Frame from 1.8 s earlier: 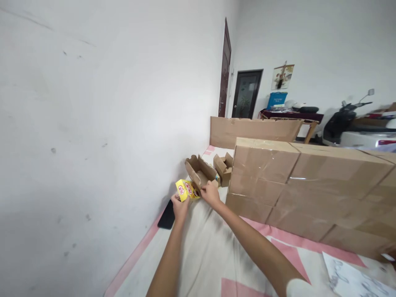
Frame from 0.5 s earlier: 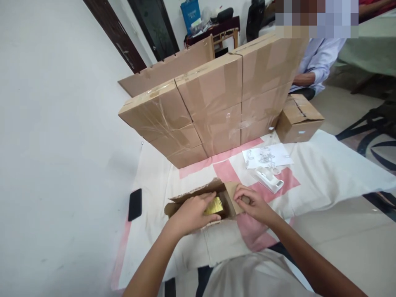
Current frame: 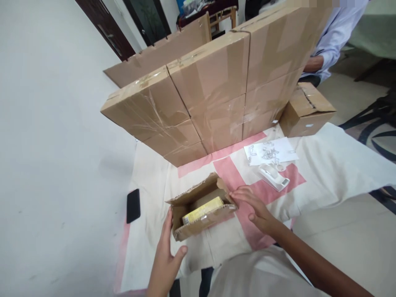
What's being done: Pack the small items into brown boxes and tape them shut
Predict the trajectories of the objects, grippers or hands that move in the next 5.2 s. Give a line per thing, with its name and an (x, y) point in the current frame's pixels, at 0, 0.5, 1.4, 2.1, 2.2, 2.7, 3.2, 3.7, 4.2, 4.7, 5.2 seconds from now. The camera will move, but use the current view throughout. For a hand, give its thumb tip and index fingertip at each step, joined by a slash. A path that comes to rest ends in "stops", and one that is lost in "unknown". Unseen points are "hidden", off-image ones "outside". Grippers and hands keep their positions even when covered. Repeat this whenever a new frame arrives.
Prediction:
long brown cardboard box with torn flaps: (202, 210) (204, 212) (211, 203) (199, 198) (199, 198) (199, 198) (199, 198) (199, 198) (196, 193) stops
left hand: (182, 240)/(168, 212) (193, 245)/(192, 239) (212, 216)/(205, 192) (287, 186)/(275, 166) (286, 185)/(276, 166) (289, 187)/(276, 166) (286, 189)/(280, 172) (240, 216)/(245, 217) (182, 207)/(183, 213) (185, 198)/(181, 196) (182, 188)/(180, 184)
right hand: (250, 220)/(231, 198) (234, 217)/(223, 202) (289, 174)/(283, 178) (276, 174)/(283, 183) (278, 174)/(289, 184) (288, 187)/(304, 201) (293, 190)/(311, 209) (264, 190)/(266, 181) (202, 204)/(196, 186) stops

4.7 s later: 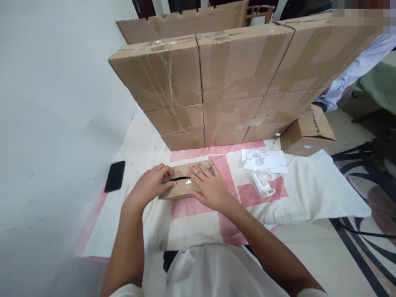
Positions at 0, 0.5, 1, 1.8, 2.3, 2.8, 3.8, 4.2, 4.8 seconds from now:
small white label sticker: hidden hidden hidden hidden hidden (242, 171) (247, 177) stops
left hand: (174, 181)/(170, 178) (173, 172)/(172, 167) (193, 191)/(190, 182) (243, 191)/(245, 191) (243, 188)/(246, 188) (242, 173)/(242, 178) (247, 179)/(245, 184) stops
right hand: (189, 191)/(188, 174) (188, 192)/(188, 175) (233, 168)/(227, 163) (256, 157)/(253, 159) (261, 156)/(259, 155) (256, 160)/(253, 164) (281, 149)/(278, 148) (287, 147)/(283, 151) (260, 161)/(258, 164)

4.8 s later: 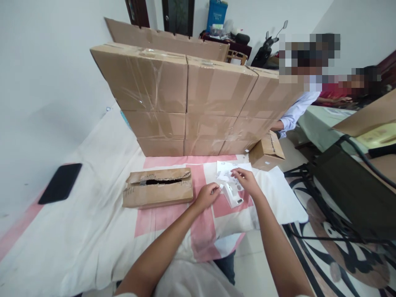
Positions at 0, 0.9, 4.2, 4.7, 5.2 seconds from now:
long brown cardboard box with torn flaps: (158, 187) (158, 187) hidden (269, 165) (269, 165)
small white printed packet: hidden hidden (118, 130) (118, 130) (109, 126)
left hand: (221, 189)/(220, 193) (221, 190)/(221, 193) (148, 219)/(142, 204) (141, 214)/(137, 201) (104, 136)/(101, 135)
right hand: (232, 172)/(231, 175) (225, 188)/(220, 186) unknown

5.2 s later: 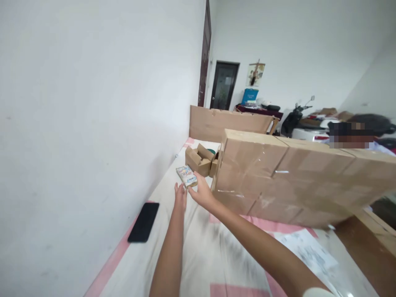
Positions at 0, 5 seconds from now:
brown cardboard box with rounded side flaps: (199, 160) (271, 256)
right hand: (190, 188)/(192, 174) (273, 270)/(256, 251)

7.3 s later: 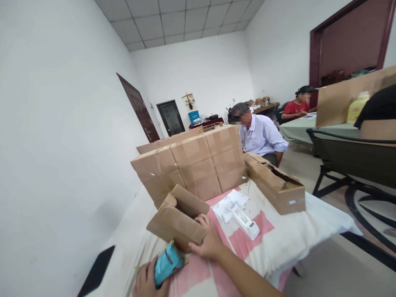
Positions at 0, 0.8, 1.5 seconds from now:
brown cardboard box with rounded side flaps: (179, 218) (184, 221) (186, 244)
teal snack pouch: (167, 264) (167, 270) (174, 219)
left hand: (163, 273)/(155, 259) (158, 281)/(157, 269) (173, 225)/(166, 220)
right hand: (191, 248)/(194, 222) (202, 227)/(210, 220) (206, 221)/(207, 216)

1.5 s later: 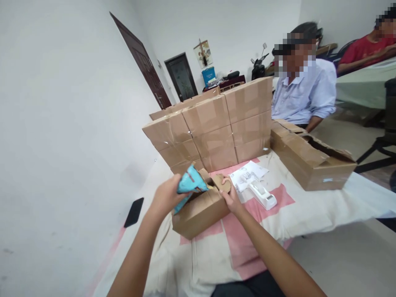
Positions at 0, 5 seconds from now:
teal snack pouch: (189, 185) (212, 198)
left hand: (188, 190)/(182, 185) (214, 205)/(215, 201)
right hand: (221, 190)/(222, 185) (247, 141)/(228, 150)

